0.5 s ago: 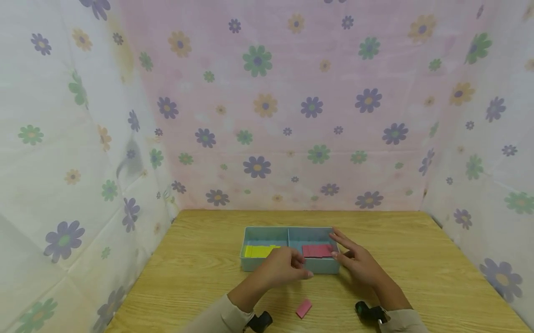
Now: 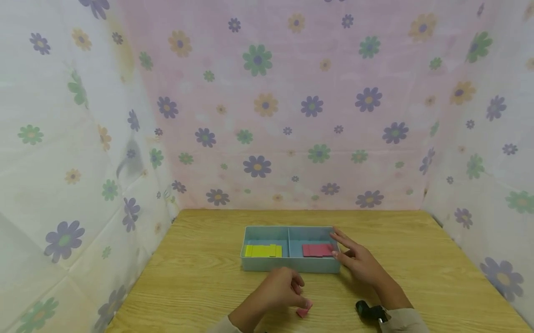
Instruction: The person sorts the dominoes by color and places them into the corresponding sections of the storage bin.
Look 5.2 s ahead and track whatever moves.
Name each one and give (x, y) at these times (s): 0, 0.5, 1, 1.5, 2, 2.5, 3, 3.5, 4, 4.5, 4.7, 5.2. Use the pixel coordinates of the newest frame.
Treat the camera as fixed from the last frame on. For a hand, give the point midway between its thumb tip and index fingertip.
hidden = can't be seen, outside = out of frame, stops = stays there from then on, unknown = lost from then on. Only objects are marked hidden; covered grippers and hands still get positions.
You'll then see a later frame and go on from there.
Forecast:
pink domino: (304, 309) (306, 305) (307, 306) (306, 305) (307, 293) (307, 273) (300, 251) (300, 238) (296, 236) (297, 238) (296, 239) (296, 243)
left hand: (312, 300) (313, 310) (312, 311) (311, 309) (312, 298) (312, 275) (307, 250) (306, 237) (302, 235) (303, 235) (304, 235) (305, 239)

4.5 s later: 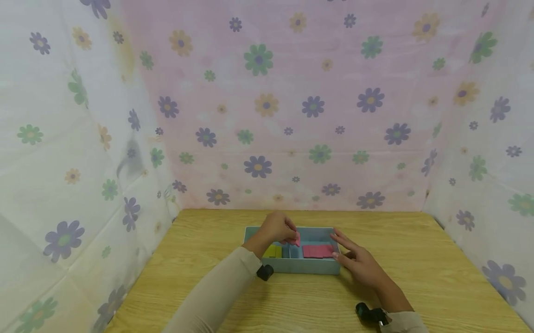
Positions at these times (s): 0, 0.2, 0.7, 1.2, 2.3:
pink domino: (297, 239) (296, 240) (296, 244) (299, 250) hidden
left hand: (304, 236) (304, 236) (305, 240) (305, 239) (321, 224)

